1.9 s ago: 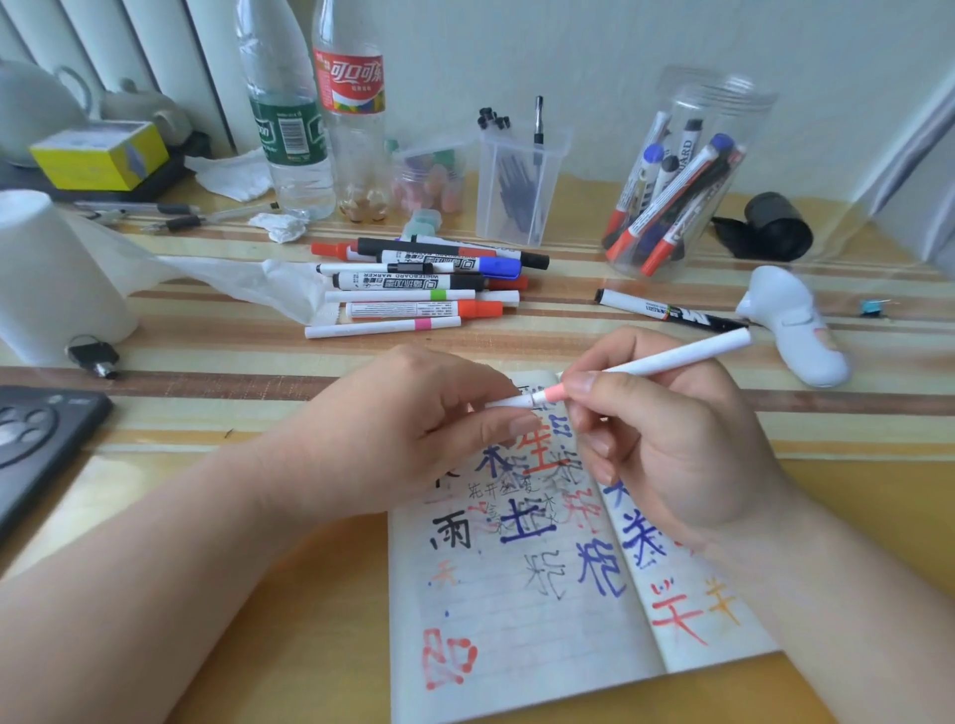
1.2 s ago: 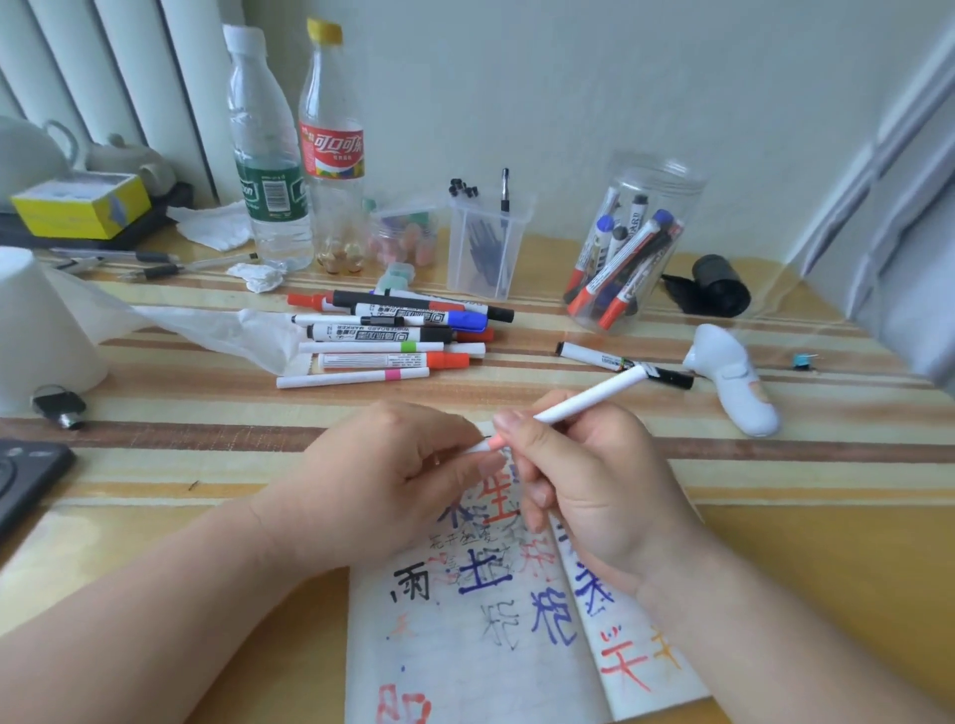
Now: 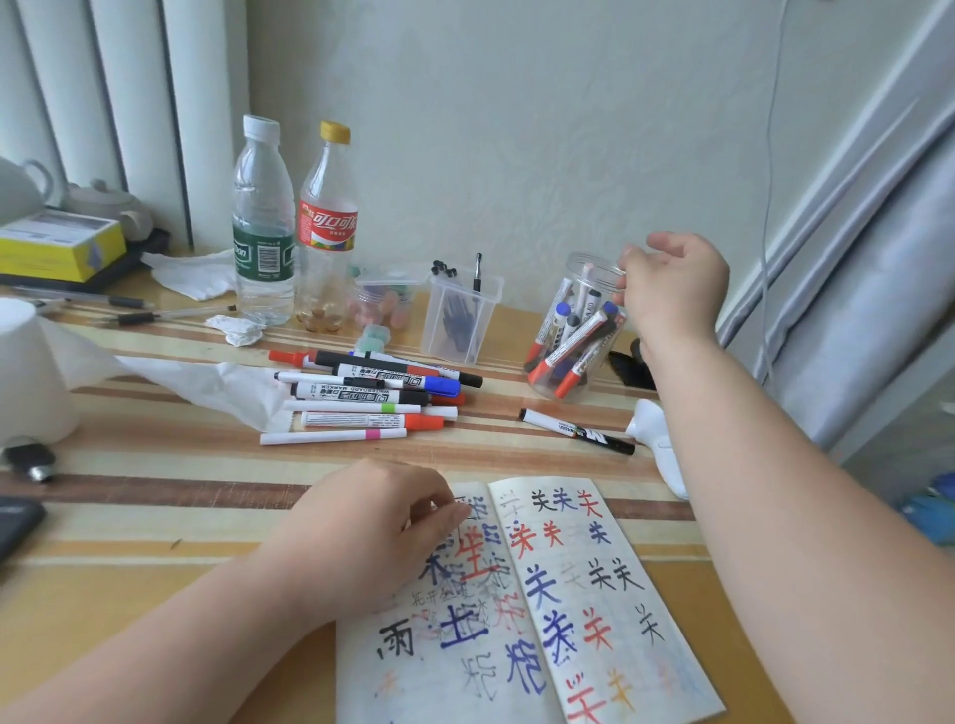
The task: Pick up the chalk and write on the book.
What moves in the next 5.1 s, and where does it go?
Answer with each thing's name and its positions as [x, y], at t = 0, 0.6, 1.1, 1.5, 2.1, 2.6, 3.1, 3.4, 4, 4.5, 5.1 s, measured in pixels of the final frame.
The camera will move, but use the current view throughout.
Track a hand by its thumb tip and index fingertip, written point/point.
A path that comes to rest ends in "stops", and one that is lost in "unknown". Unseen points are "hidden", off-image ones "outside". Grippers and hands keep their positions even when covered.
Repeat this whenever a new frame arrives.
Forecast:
white chalk marker with orange band: [589, 313] [574, 288] stops
white chalk marker with pink band: [334, 436] [329, 436] [366, 430] [534, 454] [536, 476] [528, 505] [513, 549] [506, 561] [517, 578] [506, 590] [508, 589]
left hand: [467, 497]/[450, 509] [454, 511]/[441, 520] [459, 488]/[401, 531] [475, 517]/[438, 504] [474, 497]/[430, 531] [454, 500]/[432, 520] [441, 520]/[426, 526] [442, 521]/[426, 525] [456, 523]/[436, 552] [457, 532]/[439, 550] [457, 538]/[439, 553]
right hand: [633, 247]/[648, 239] [377, 440]/[359, 432] [394, 443]/[377, 431] [493, 486]/[494, 483] [489, 479]/[488, 494] [494, 526]/[482, 541] [468, 599]/[472, 597] [452, 615]/[463, 619] [464, 630]/[469, 627] [449, 641]/[458, 647] [450, 646]/[463, 644]

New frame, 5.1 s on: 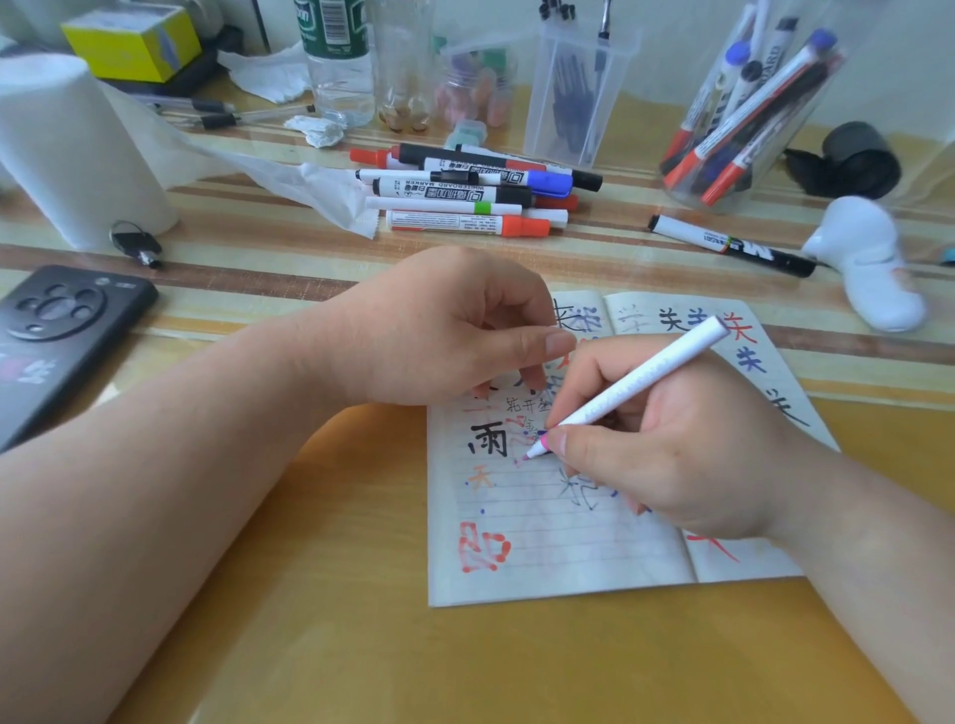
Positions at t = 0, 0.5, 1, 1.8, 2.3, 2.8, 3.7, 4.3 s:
white chalk marker with pink band: [628, 388] [620, 411] [625, 409] [653, 368] [741, 294] [707, 312] [688, 251] [647, 210]
left hand: [563, 336]/[540, 354] [565, 335]/[542, 356] [565, 336]/[542, 357] [558, 360]/[549, 352] [595, 334]/[569, 340] [589, 327]/[583, 329] [602, 293]/[553, 337] [599, 285]/[567, 258]
right hand: [549, 441]/[565, 443] [540, 460]/[554, 464] [545, 462]/[560, 464] [583, 423]/[586, 428] [643, 319]/[656, 315] [651, 312]/[606, 297] [623, 260]/[627, 285] [686, 176]/[671, 197]

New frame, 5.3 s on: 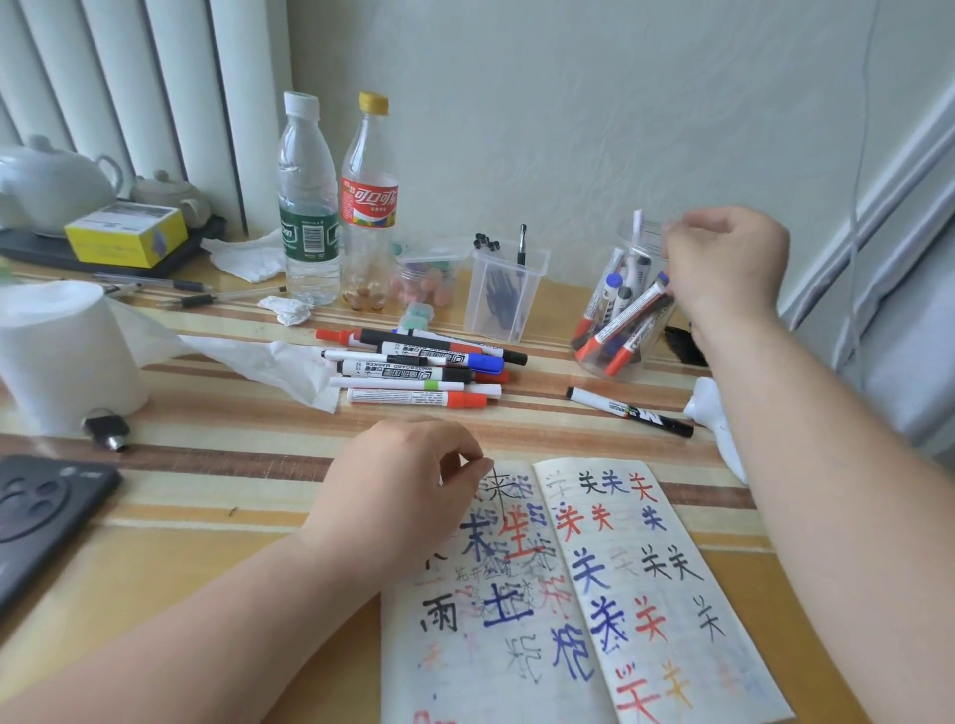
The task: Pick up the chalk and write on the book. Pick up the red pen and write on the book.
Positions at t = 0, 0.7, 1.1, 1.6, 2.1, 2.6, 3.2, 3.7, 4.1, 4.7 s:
red whiteboard marker: [418, 399] [405, 406] [541, 373] [611, 467] [605, 540] [578, 545] stops
left hand: [486, 450]/[478, 456] [480, 458]/[464, 469] [501, 451]/[469, 436] [525, 520]/[485, 539] [512, 496]/[485, 531] [513, 502]/[487, 529] stops
right hand: [668, 218]/[675, 217] [447, 416]/[440, 403] [502, 409]/[514, 401] [561, 462]/[597, 480] [556, 588]/[540, 584] [515, 602]/[528, 594] [515, 605]/[522, 594] [523, 610]/[529, 596] [518, 606]/[528, 595] [519, 615]/[529, 605]

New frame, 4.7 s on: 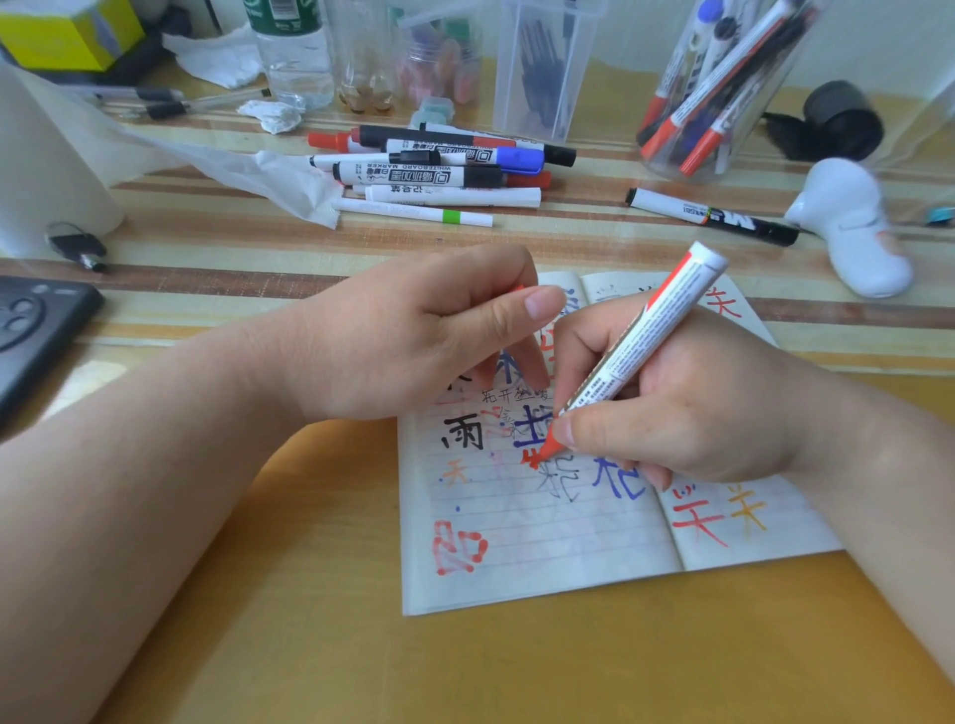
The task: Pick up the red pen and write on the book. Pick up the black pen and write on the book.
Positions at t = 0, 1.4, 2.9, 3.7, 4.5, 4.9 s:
red whiteboard marker: [631, 351] [674, 290] [707, 148] hidden hidden hidden
black-capped whiteboard marker: [419, 175] [419, 175] [419, 175] [419, 175] [388, 174] [445, 102]
left hand: [556, 294]/[522, 341] [578, 341]/[539, 353] [521, 235]/[564, 119] [564, 227]/[580, 234] [557, 269]/[468, 307] [552, 259]/[470, 302]
right hand: [558, 425]/[571, 415] [591, 332]/[576, 307] [721, 146]/[694, 151] outside [430, 175]/[430, 152] [488, 150]/[506, 146]

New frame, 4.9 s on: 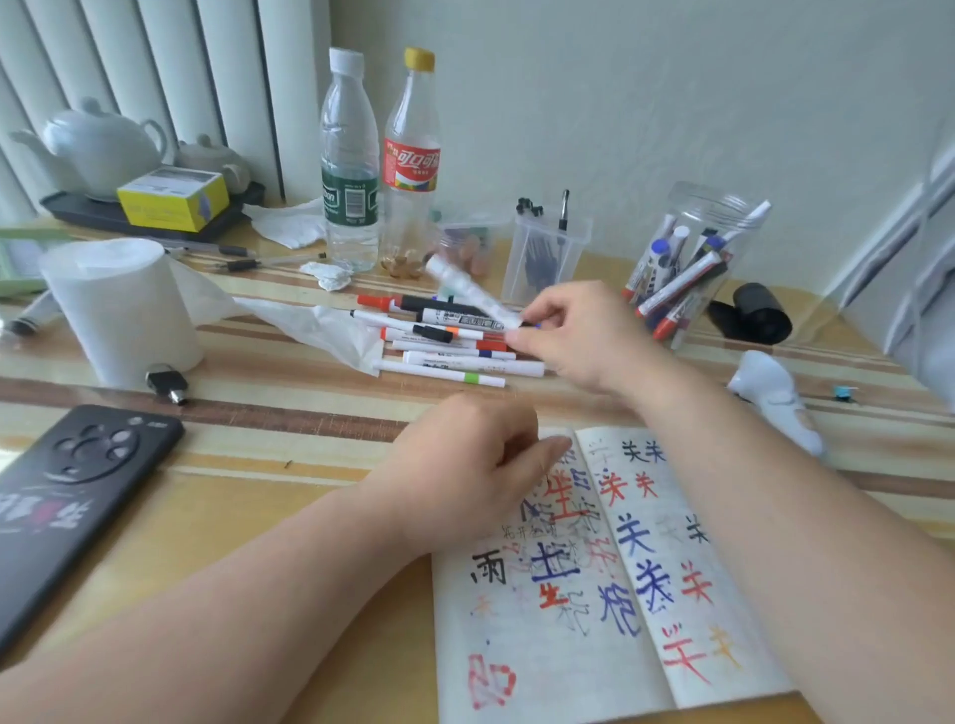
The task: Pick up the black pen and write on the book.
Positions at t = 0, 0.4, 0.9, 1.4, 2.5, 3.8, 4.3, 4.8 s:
black-capped whiteboard marker: [476, 294] [674, 446] [733, 483] [695, 522] [671, 521] [669, 517] [669, 525] [696, 485]
left hand: [564, 433]/[502, 463] [599, 490]/[559, 472] [636, 511]/[588, 523] [605, 486]/[591, 532] [594, 488]/[564, 516] [594, 490]/[576, 519] [596, 490]/[575, 519] [587, 492]/[559, 510]
right hand: [508, 333]/[522, 333] [584, 467]/[591, 464] [677, 486]/[661, 489] [624, 553]/[607, 553] [596, 573]/[620, 565] [606, 561]/[619, 557] [608, 574]/[619, 570] [623, 522]/[637, 522]

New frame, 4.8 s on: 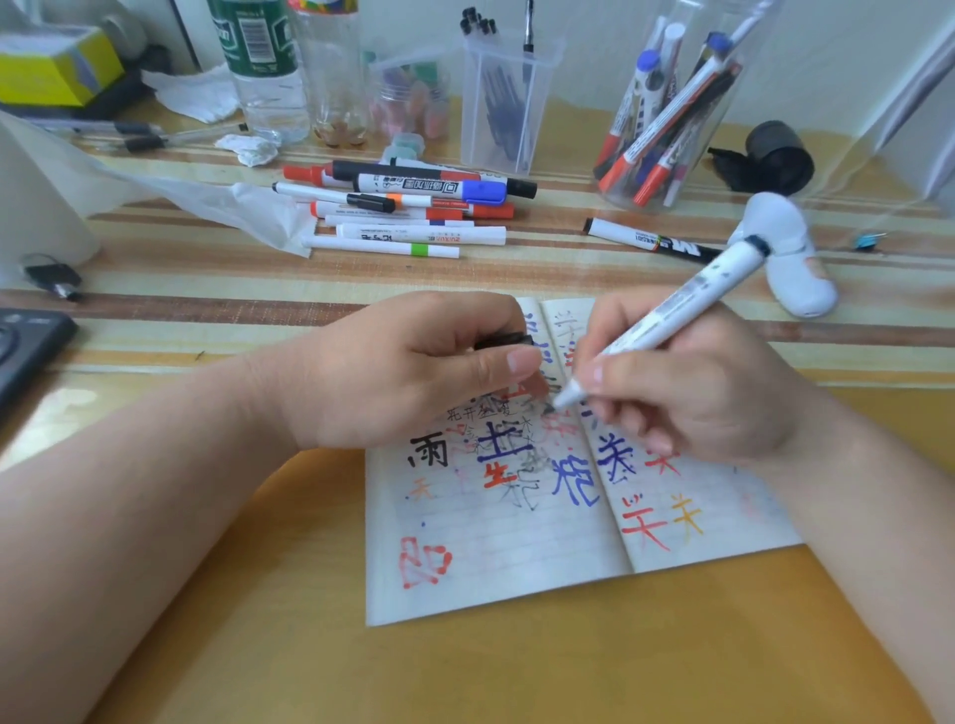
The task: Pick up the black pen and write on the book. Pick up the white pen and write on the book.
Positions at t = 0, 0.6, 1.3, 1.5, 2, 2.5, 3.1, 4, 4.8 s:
black-capped whiteboard marker: [658, 325] [680, 293] [615, 287] [586, 272] [565, 224] outside hidden hidden hidden
thick all-white marker: [421, 233] [421, 233] [421, 233] [421, 233] [421, 233] [421, 233] [421, 233] [588, 180] [777, 218]
left hand: [531, 351]/[509, 380] [543, 336]/[524, 349] [559, 310]/[518, 333] [549, 328]/[524, 331] [463, 190]/[478, 214] [523, 271]/[503, 234] [519, 279]/[509, 248] [480, 255]/[445, 302] [441, 245]/[415, 335]
right hand: [575, 382]/[594, 383] [608, 321]/[578, 311] [559, 290]/[589, 319] [599, 271]/[599, 272] [563, 226]/[562, 222] outside outside [503, 234]/[528, 231] [766, 191]/[753, 232]

